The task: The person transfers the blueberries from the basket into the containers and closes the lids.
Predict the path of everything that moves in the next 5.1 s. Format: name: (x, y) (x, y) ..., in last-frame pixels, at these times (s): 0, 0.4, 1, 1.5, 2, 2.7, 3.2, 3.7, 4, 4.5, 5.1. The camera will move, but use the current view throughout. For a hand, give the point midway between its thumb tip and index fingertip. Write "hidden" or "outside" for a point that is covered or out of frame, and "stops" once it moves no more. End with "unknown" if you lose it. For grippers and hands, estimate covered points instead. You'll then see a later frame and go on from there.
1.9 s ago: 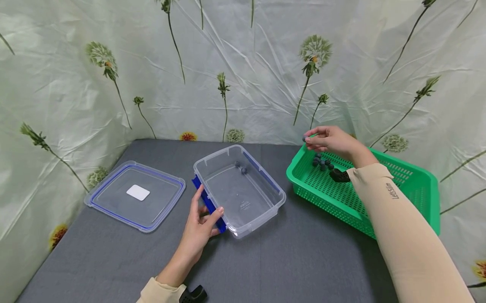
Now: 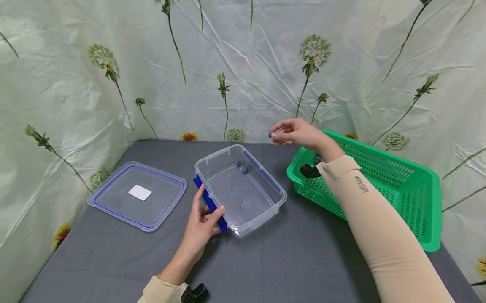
blueberry: (270, 135) (261, 141) (248, 150) (245, 154) (239, 231) stops
right hand: (270, 134) (258, 141) (246, 149) (243, 153) (243, 152) (244, 153) (246, 151) (253, 147) (260, 144) (274, 140) (294, 140)

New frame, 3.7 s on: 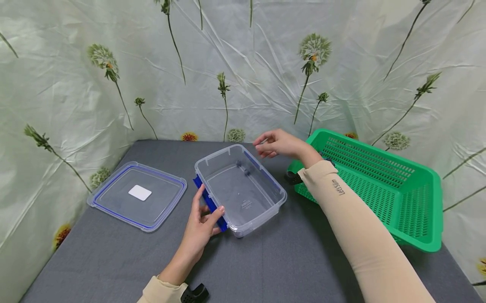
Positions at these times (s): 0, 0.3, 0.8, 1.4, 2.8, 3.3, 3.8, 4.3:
right hand: (253, 147) (260, 143) (274, 139) (294, 139) (324, 155) (324, 161) (324, 166) (320, 167)

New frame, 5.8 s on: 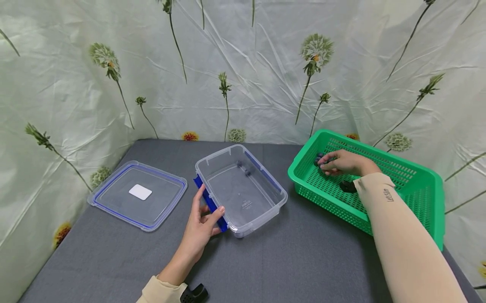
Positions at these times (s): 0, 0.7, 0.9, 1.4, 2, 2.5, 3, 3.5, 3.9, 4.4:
blueberry: (320, 165) (317, 155) (313, 151) (305, 147) (287, 146) (273, 149) (260, 154) (249, 157) (241, 159) (246, 179)
right hand: (319, 167) (316, 154) (313, 151) (305, 146) (287, 145) (274, 149) (261, 153) (251, 155) (243, 157) (242, 155)

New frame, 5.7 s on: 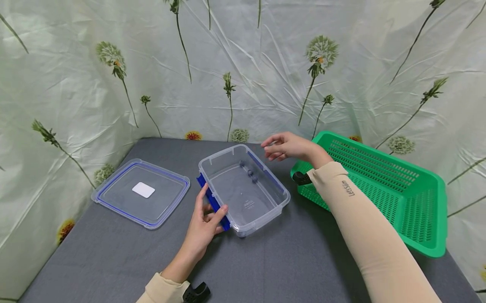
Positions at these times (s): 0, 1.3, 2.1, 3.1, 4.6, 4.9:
blueberry: (336, 168) (336, 168) (336, 168) (336, 168) (328, 167) (326, 165)
right hand: (262, 149) (301, 144) (325, 151) (337, 166) (328, 169) (326, 166)

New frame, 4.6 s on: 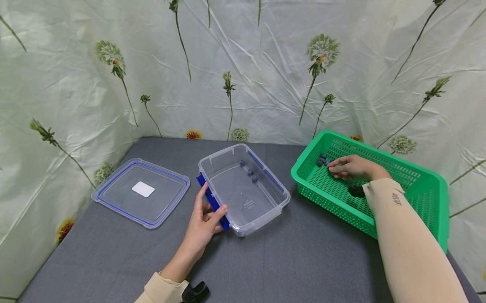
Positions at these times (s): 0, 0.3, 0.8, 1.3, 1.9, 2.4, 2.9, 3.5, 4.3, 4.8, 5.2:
blueberry: (329, 167) (326, 165) (322, 157) (314, 150) (302, 146) (290, 145) (274, 149) (256, 153) (222, 189) stops
right hand: (328, 169) (327, 166) (322, 158) (313, 150) (302, 146) (288, 145) (273, 149) (255, 153) (253, 154) (259, 152) (264, 150)

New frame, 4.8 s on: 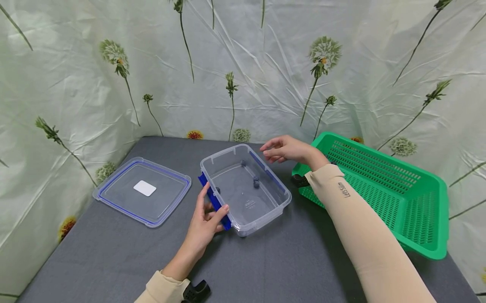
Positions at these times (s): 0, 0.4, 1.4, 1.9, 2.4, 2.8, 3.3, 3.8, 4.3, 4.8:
right hand: (261, 153) (266, 151) (291, 145) (304, 146) (317, 146) (327, 150) (334, 156) (338, 161) (336, 165) (332, 171)

